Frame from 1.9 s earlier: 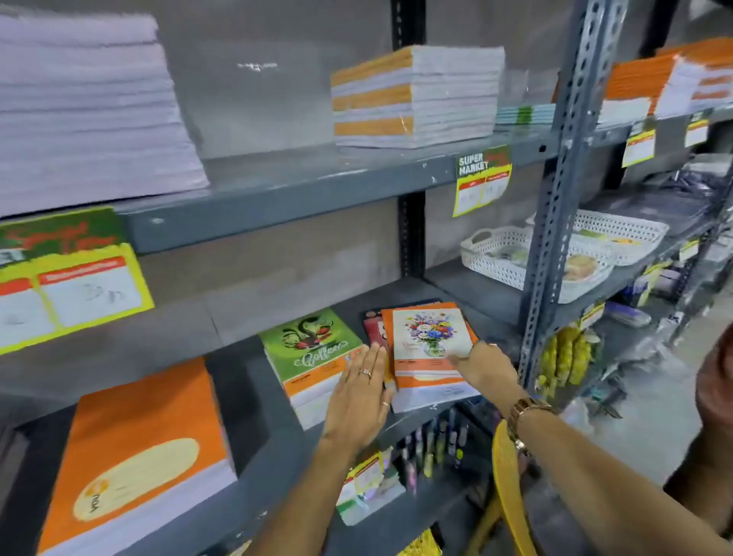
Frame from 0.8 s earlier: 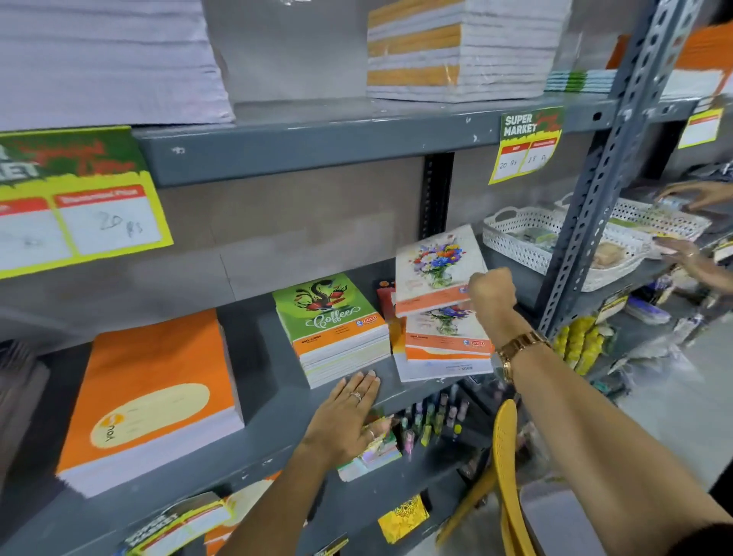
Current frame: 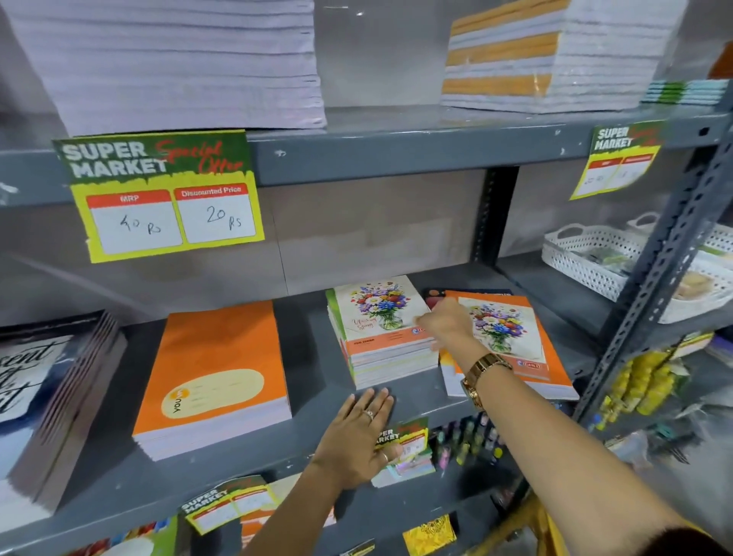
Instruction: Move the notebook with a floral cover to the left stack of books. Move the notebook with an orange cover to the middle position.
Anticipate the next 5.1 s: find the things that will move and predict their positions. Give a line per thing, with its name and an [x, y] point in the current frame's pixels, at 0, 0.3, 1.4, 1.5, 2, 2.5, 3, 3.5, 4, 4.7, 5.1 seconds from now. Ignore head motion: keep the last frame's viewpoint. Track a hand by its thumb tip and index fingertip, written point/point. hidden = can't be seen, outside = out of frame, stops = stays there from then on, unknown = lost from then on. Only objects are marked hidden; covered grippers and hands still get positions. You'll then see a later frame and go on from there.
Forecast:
floral cover notebook: [505, 331] [489, 328] [455, 263] [422, 272] [379, 312] stops
orange cover notebook: [547, 344] [547, 344] [547, 344] [547, 344] [547, 344] [501, 334] [505, 331] [513, 324] [481, 274] [234, 329] [211, 355]
left hand: [400, 440]/[393, 389] [426, 431]/[418, 384] [401, 436]/[395, 387] [390, 437]/[384, 387] [382, 442]/[376, 390] [429, 419]/[417, 377] [475, 380]/[459, 351] [474, 361]/[480, 345] [430, 326]/[436, 311] [174, 391]/[175, 374] [158, 408]/[155, 409]
right hand: [416, 317]/[426, 318] [482, 322]/[490, 328] [500, 277]/[500, 276] [469, 283]/[467, 278] [434, 310]/[446, 310] [516, 367]/[548, 365] [514, 368]/[555, 366] [564, 344]/[567, 339] [533, 304]/[534, 298] [292, 345]/[296, 335] [263, 382]/[268, 373]

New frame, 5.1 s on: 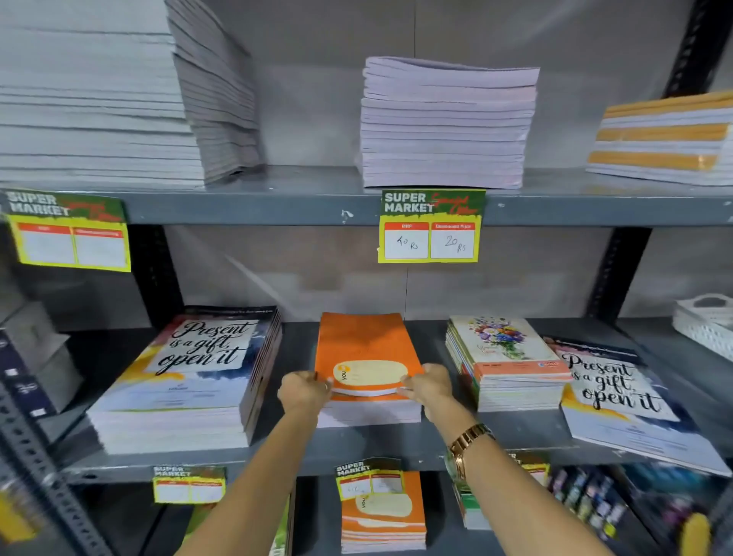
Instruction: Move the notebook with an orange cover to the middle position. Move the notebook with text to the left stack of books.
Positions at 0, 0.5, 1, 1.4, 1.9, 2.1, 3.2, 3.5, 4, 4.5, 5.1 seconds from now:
notebook with 'Present is a gift' text: [624, 399] [624, 399] [624, 399] [637, 389] [665, 391] [678, 379] [296, 338] [215, 342] [180, 354] [178, 357] [188, 357]
left hand: [327, 384]/[321, 385] [412, 363]/[407, 353] [553, 406]/[561, 405] [578, 414]/[563, 422] [600, 423]/[610, 411] [603, 412]/[618, 400] [237, 384]/[245, 370] [144, 389]/[147, 376] [103, 391]/[109, 392] [149, 403]/[162, 373] [160, 401]/[168, 372]
right hand: [401, 384]/[403, 378] [503, 361]/[496, 346] [664, 424]/[657, 398] [695, 445]/[714, 453] outside outside [368, 367]/[375, 363] [287, 376]/[282, 371] [228, 396]/[242, 373] [204, 398]/[213, 367] [202, 404]/[217, 369]

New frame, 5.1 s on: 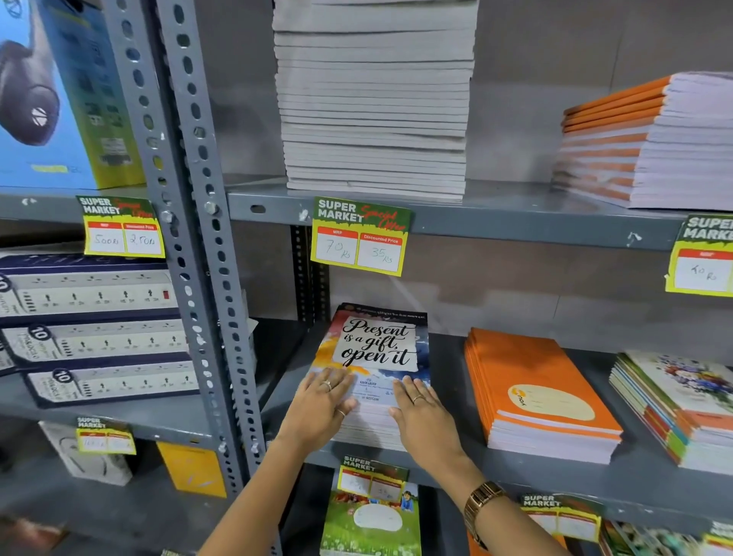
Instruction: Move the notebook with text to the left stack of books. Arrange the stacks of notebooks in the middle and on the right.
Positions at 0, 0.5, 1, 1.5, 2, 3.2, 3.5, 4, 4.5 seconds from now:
left hand: [353, 395]/[353, 368] [353, 398]/[352, 370] [354, 400]/[353, 372] [360, 394]/[352, 383] [396, 408]/[367, 375] [530, 421]/[516, 386] [522, 421]/[516, 388] [526, 420]/[516, 387] [515, 420]/[513, 387]
right hand: [389, 404]/[396, 372] [390, 404]/[394, 372] [392, 438]/[401, 405] [388, 429]/[399, 400] [462, 410]/[465, 382] [570, 427]/[563, 393] stops

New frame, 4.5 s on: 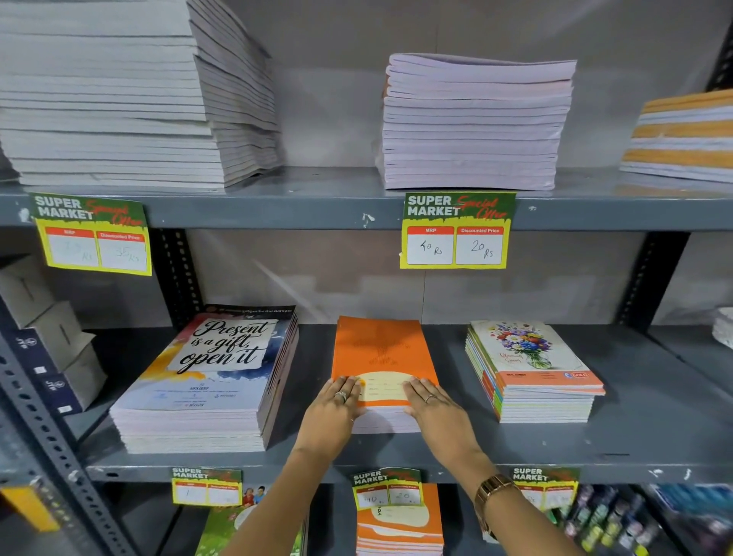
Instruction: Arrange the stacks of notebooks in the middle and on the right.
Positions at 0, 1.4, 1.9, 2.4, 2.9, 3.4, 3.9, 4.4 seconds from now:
floral cover notebook: [533, 353] [517, 353] stops
left hand: [356, 402]/[358, 370] [520, 386]/[501, 349] [524, 384]/[499, 349] [515, 386]/[506, 354] [505, 391]/[504, 356] [497, 393]/[507, 355] [507, 385]/[506, 351] [507, 383]/[506, 350]
right hand: [407, 405]/[402, 373] [579, 388]/[584, 352] [563, 395]/[569, 366] [575, 401]/[565, 359] [578, 395]/[561, 361] [574, 383]/[572, 357] [573, 384]/[561, 357] [580, 385]/[561, 357]

